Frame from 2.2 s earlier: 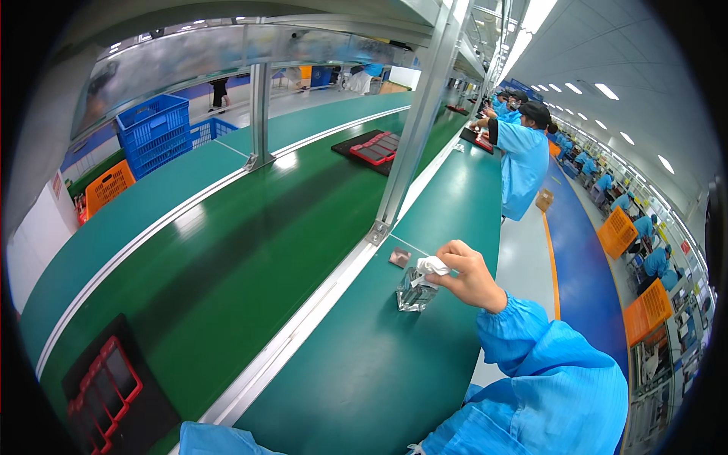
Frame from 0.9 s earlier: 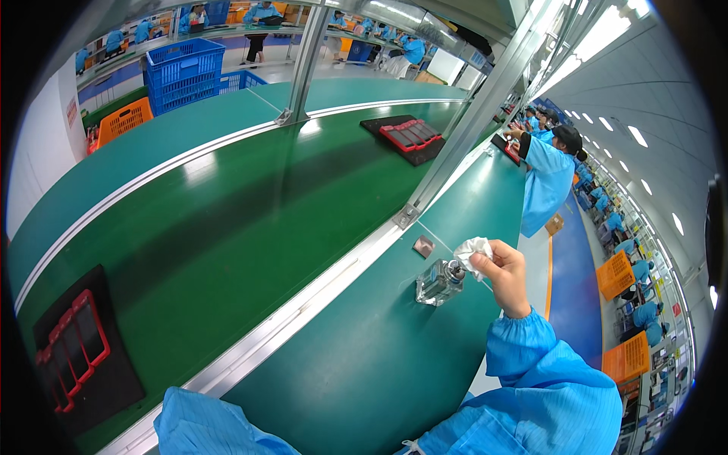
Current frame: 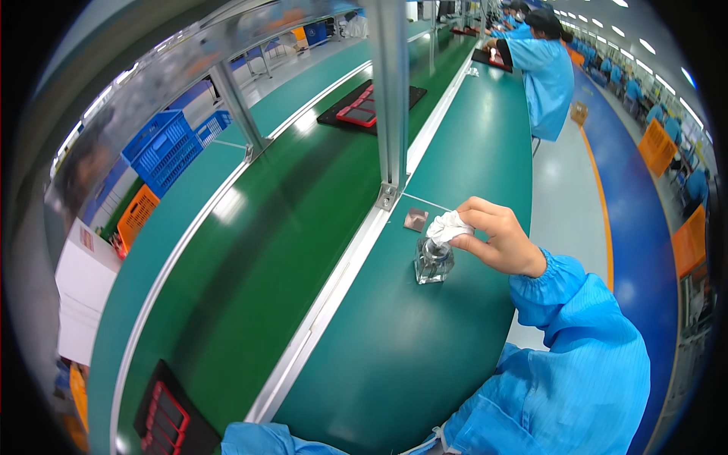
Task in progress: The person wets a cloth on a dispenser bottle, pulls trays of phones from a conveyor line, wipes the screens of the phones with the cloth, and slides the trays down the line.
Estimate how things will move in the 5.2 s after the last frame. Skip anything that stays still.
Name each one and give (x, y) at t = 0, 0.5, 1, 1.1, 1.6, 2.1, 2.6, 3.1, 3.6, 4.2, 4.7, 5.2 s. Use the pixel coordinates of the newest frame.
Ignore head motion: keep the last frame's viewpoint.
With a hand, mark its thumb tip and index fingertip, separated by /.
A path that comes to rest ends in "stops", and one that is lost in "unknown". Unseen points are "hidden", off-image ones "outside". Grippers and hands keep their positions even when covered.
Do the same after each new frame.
crumpled white cloth: (447, 227) (445, 166) (456, 170) (458, 170) (452, 164) (521, 144) (396, 387) (356, 373) (329, 362) (383, 400) (327, 395) (314, 397)
black tray with five red phones: (366, 107) (366, 107) (370, 108) (370, 108) (331, 167) (313, 372) (330, 437) (327, 423) (326, 425) (328, 428) stops
left hand: outside (286, 250)/(279, 240) (375, 146)/(371, 132) (370, 147)/(375, 134) (314, 243)/(319, 223) outside outside (414, 414)/(402, 402) (414, 419)/(403, 405) (416, 418)/(403, 406) (410, 422)/(398, 419) (404, 429)/(395, 427)
right hand: (453, 244)/(453, 227) (449, 166)/(443, 169) (463, 160)/(446, 163) (462, 164)/(446, 164) (464, 170)/(450, 157) (530, 156)/(513, 147) (405, 381)/(388, 371) (374, 367)/(355, 363) (355, 361)/(331, 360) (389, 389)/(373, 391) (349, 388)/(333, 392) (338, 394)/(319, 397)

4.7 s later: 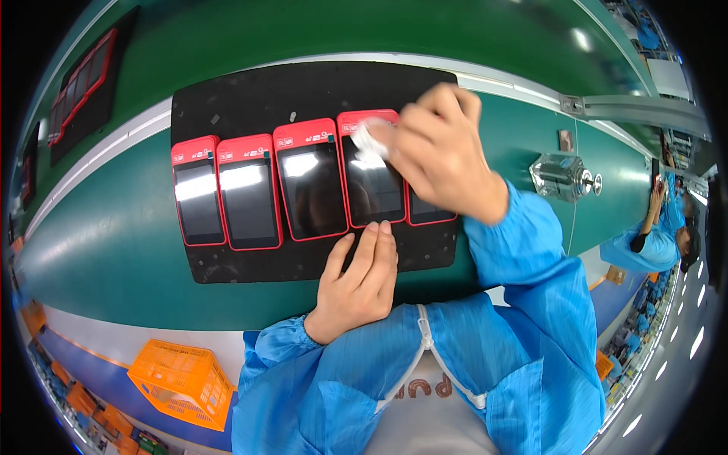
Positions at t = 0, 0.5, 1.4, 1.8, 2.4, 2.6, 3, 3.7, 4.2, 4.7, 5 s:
crumpled white cloth: (369, 139) (351, 124) (336, 208) (327, 202) (311, 186) (298, 142) (317, 162) (316, 225) (252, 161) (251, 241) (250, 222)
black tray with five red phones: (313, 176) (312, 179) (325, 171) (327, 168) (328, 166) (326, 167) (331, 168) (316, 162) (308, 162) (308, 157) (309, 157)
left hand: (388, 253)/(385, 238) (374, 254)/(371, 242) (373, 256)/(369, 247) (368, 260)/(363, 249) (364, 258)/(360, 254) (366, 262)/(360, 257) (366, 263)/(361, 258) (263, 250)/(257, 246) (284, 241)/(236, 239) (297, 242)/(236, 236) (299, 242)/(232, 234)
right hand: (396, 159)/(382, 143) (378, 150)/(360, 131) (360, 208)/(344, 190) (355, 205)/(339, 191) (337, 180)/(318, 162) (326, 147)/(303, 127) (341, 164)/(313, 145) (340, 209)/(316, 198) (275, 164)/(257, 145) (271, 231)/(252, 217) (269, 215)/(247, 195)

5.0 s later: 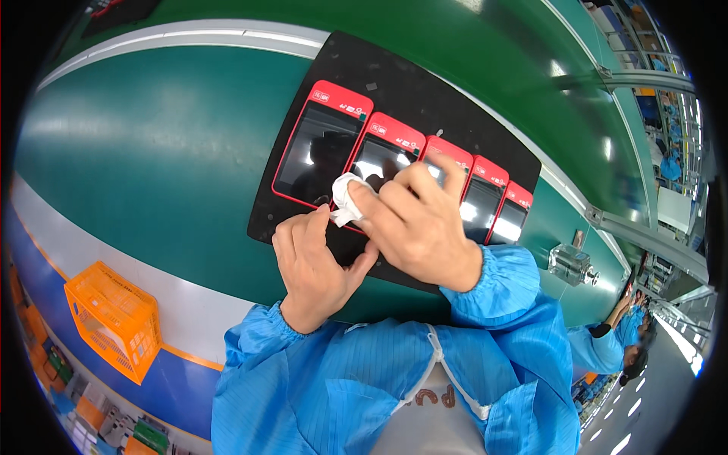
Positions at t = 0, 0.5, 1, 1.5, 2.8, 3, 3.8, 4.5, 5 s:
crumpled white cloth: (347, 198) (389, 117) (343, 197) (311, 185) (281, 194) (302, 102) (499, 255) (527, 242) (516, 254)
black tray with five red phones: (398, 162) (392, 168) (395, 165) (393, 164) (390, 165) (390, 165) (390, 165) (435, 120) (534, 22)
left hand: (367, 236)/(324, 201) (362, 237)/(328, 215) (354, 231)/(326, 220) (354, 238)/(324, 244) (360, 276)/(332, 271) (351, 285)/(324, 277) (327, 265)/(316, 267) (384, 203)/(394, 188) (596, 239)/(603, 229)
right hand: (367, 200)/(364, 171) (398, 148)/(397, 124) (369, 201)/(358, 180) (340, 173)/(329, 149) (306, 191)/(285, 173) (320, 125)/(304, 102) (496, 266)/(507, 249) (525, 250)/(528, 236) (514, 257)/(518, 244)

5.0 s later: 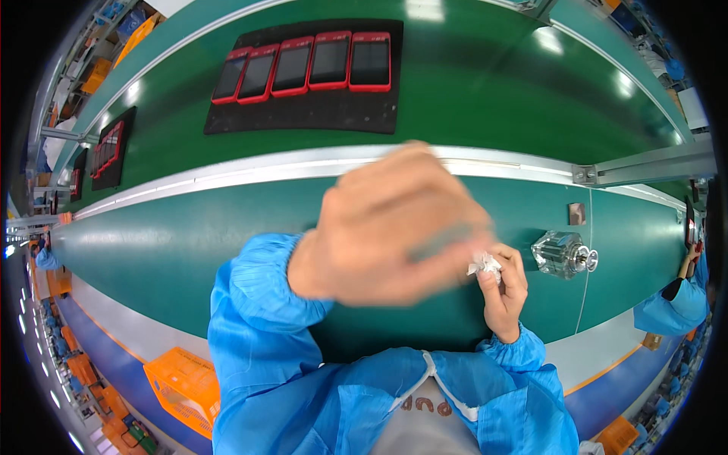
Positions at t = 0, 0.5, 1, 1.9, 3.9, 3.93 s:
crumpled white cloth: (485, 266) (491, 261) (496, 255) stops
black tray with five red phones: (304, 77) (304, 77) (304, 77) (304, 77) (255, 100) (256, 99)
left hand: (463, 233)/(461, 217) outside outside (378, 166)/(376, 169) (212, 147)/(214, 131) (212, 146)/(215, 130)

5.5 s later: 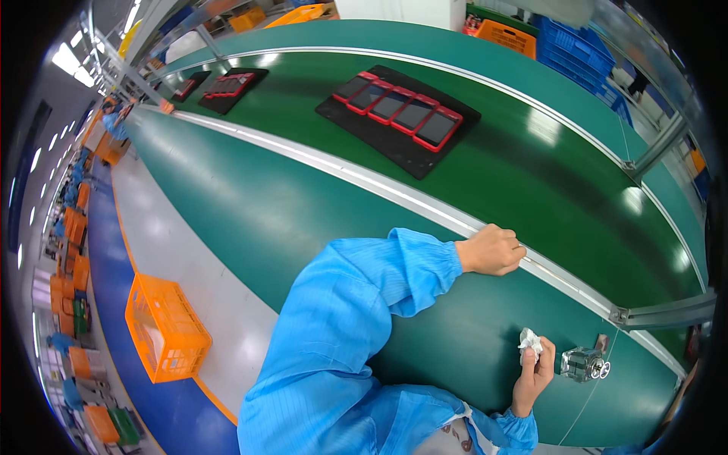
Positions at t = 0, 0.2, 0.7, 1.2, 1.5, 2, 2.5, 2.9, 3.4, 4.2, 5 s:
left hand: (516, 260)/(507, 256) (512, 261)/(508, 256) (566, 365)/(600, 347) outside/(535, 454) (569, 425)/(531, 421) (588, 409)/(546, 410) (602, 390)/(558, 394) (610, 378)/(563, 386) (617, 364)/(571, 377) (622, 341)/(581, 358) (680, 364)/(634, 407)
right hand: (529, 350)/(530, 341) (530, 347)/(531, 337) (515, 343)/(522, 331) (522, 344)/(529, 335) (520, 345)/(529, 335) (522, 346)/(531, 335) (523, 348)/(531, 337) stops

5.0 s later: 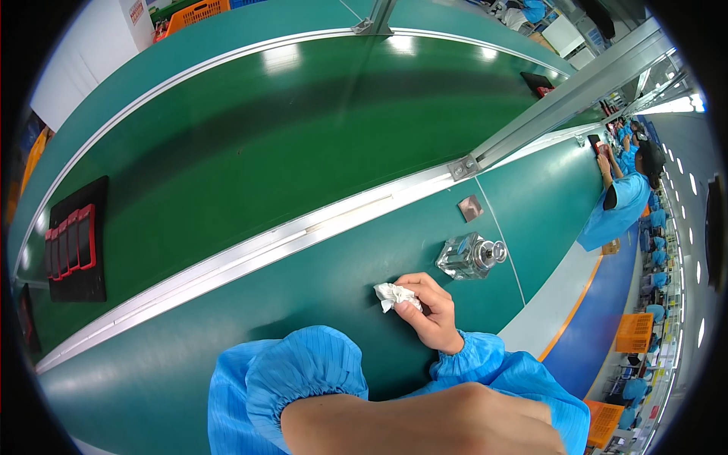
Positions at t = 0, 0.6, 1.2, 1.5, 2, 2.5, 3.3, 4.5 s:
crumpled white cloth: (395, 297) (394, 296) (395, 296) (395, 296) (391, 294) (375, 296) stops

